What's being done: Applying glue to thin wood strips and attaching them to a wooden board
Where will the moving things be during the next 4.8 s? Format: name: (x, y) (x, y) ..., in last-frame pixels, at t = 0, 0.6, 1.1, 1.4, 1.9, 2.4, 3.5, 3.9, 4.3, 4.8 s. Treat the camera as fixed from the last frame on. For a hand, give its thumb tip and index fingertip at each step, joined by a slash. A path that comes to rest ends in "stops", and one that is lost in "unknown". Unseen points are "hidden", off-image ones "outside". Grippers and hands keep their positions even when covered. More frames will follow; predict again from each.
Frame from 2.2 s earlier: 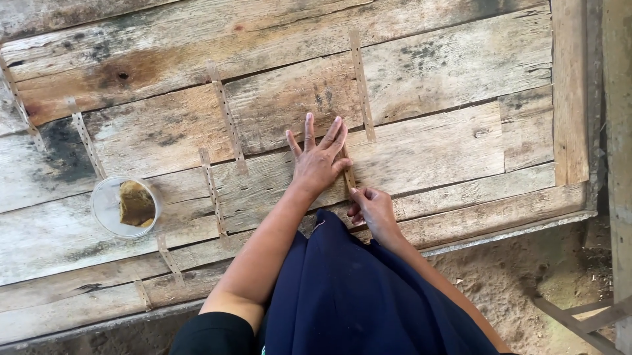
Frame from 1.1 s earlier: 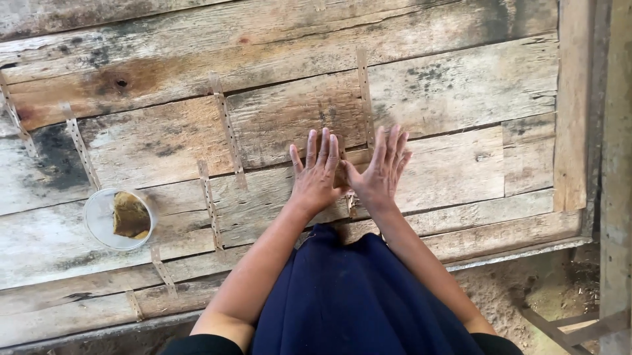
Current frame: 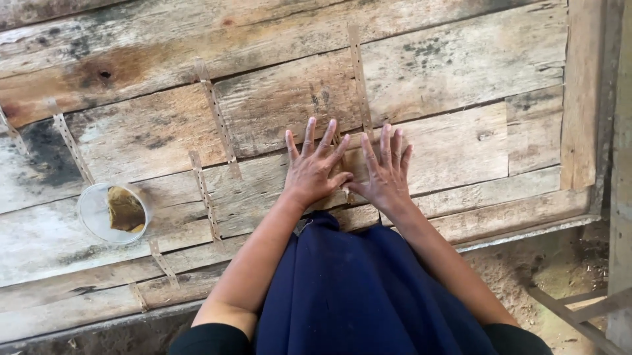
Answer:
short perforated tape strip: (345, 173) (343, 180) (335, 192) stops
left hand: (350, 177)/(350, 138) (349, 174)/(349, 137) (347, 168)/(343, 133) (300, 191)/(288, 170) (287, 236)/(275, 215) (217, 309)/(214, 300) outside outside outside outside
right hand: (343, 184)/(363, 134) (349, 199)/(355, 145) (343, 198)/(347, 142) (334, 175)/(337, 143) (333, 237)/(333, 217) unknown

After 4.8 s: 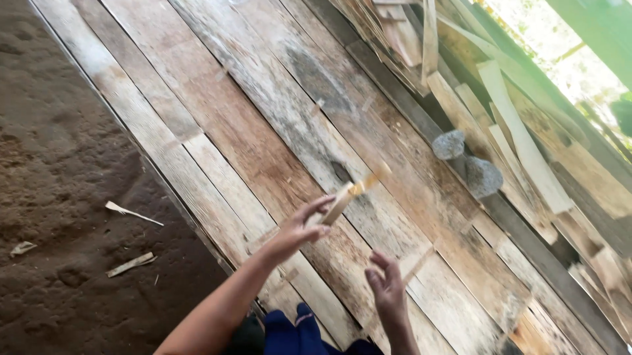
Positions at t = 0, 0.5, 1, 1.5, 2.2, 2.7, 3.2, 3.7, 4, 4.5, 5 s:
roll of brown paper tape: (336, 206) (371, 345) outside outside outside outside outside outside outside outside outside
left hand: (330, 232)/(336, 198) (359, 345)/(361, 313) outside outside/(333, 322) outside outside/(350, 301) outside (408, 333)/(414, 309) outside outside outside
right hand: (367, 274)/(372, 256) (387, 310)/(380, 295) outside outside outside outside outside outside outside outside outside

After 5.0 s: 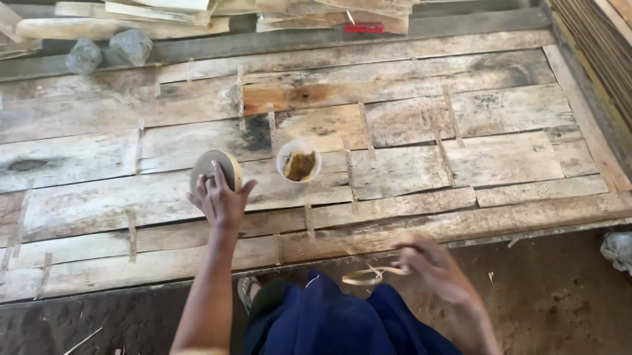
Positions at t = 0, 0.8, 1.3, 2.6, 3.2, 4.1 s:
roll of brown paper tape: (215, 175) (188, 156) stops
clear plastic cup with yellow sponge: (298, 163) (343, 146) (424, 137) (428, 169) (427, 162) (432, 143)
long perforated tape strip: (375, 273) (455, 245) (454, 170) (445, 144) (434, 187) (423, 190)
left hand: (257, 182)/(214, 164) (325, 145)/(323, 136) (434, 148)/(436, 151) (421, 179)/(427, 189) (460, 168)/(468, 190) (408, 233)/(415, 229)
right hand: (405, 255)/(393, 252) (521, 289)/(530, 260) (476, 174)/(481, 152) (442, 189)/(418, 172) (436, 181)/(414, 167) (410, 160)/(405, 161)

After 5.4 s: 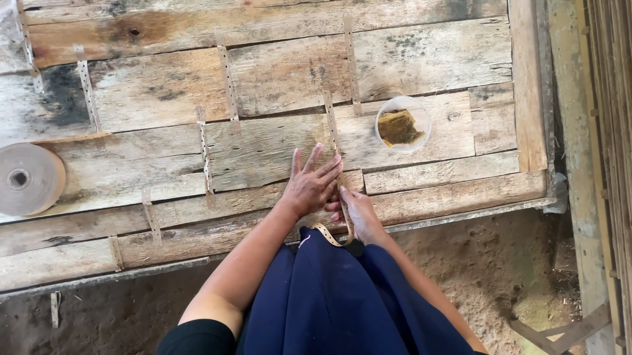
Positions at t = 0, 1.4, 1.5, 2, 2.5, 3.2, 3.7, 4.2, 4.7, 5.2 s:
long perforated tape strip: (341, 240) (371, 227) (370, 228) (393, 226) (385, 214) (405, 240) (400, 253) (421, 230) (415, 232) (370, 207)
left hand: (334, 183)/(341, 165) (336, 182)/(334, 148) (336, 154)/(330, 128) (355, 156)/(353, 134) (389, 202)/(382, 181) (366, 194)/(368, 177) (368, 195)/(367, 178) (413, 204)/(413, 191) (423, 208)/(421, 206) (363, 168)/(365, 163)
right hand: (344, 186)/(335, 196) (376, 199)/(369, 196) (394, 201)/(386, 197) (410, 211)/(401, 202) (381, 216)/(375, 209) (403, 248)/(396, 241) (414, 239)/(407, 232) (427, 218)/(425, 204) (405, 226)/(402, 221) (371, 219)/(365, 225)

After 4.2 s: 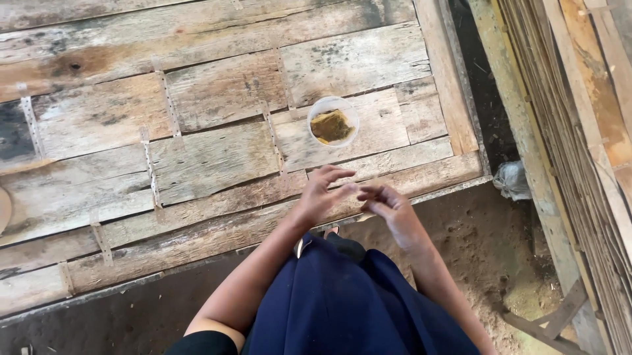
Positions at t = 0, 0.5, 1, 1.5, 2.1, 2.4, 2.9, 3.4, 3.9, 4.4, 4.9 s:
long perforated tape strip: (363, 213) (350, 212) (321, 201) (318, 205) (323, 206) (323, 205) (325, 215) (324, 224) (347, 225) (373, 226) (395, 210)
left hand: (353, 189)/(353, 178) (350, 186)/(349, 185) (308, 164)/(309, 159) (311, 168)/(309, 164) (316, 175)/(316, 166) (319, 178)/(316, 162) (326, 196)/(319, 167) (328, 211)/(317, 168) (331, 204)/(312, 161) (325, 148)/(310, 126) (315, 156)/(307, 131)
right hand: (367, 201)/(364, 188) (345, 210)/(342, 205) (325, 213)/(321, 220) (322, 217)/(319, 225) (324, 213)/(321, 222) (322, 214)/(320, 222) (323, 214)/(320, 223) (321, 217)/(320, 230) (354, 200)/(346, 199) (390, 217)/(382, 212) (412, 200)/(401, 196)

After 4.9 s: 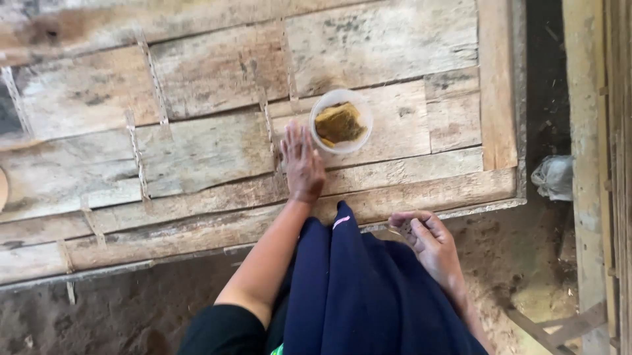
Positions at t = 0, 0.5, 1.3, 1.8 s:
long perforated tape strip: (393, 229) (402, 195) (419, 129) (466, 81)
left hand: (313, 152)/(304, 124) (378, 229)/(387, 230) (321, 231)/(332, 240) (308, 220)/(315, 226)
right hand: (415, 219)/(403, 213) (470, 177)/(478, 182) outside outside

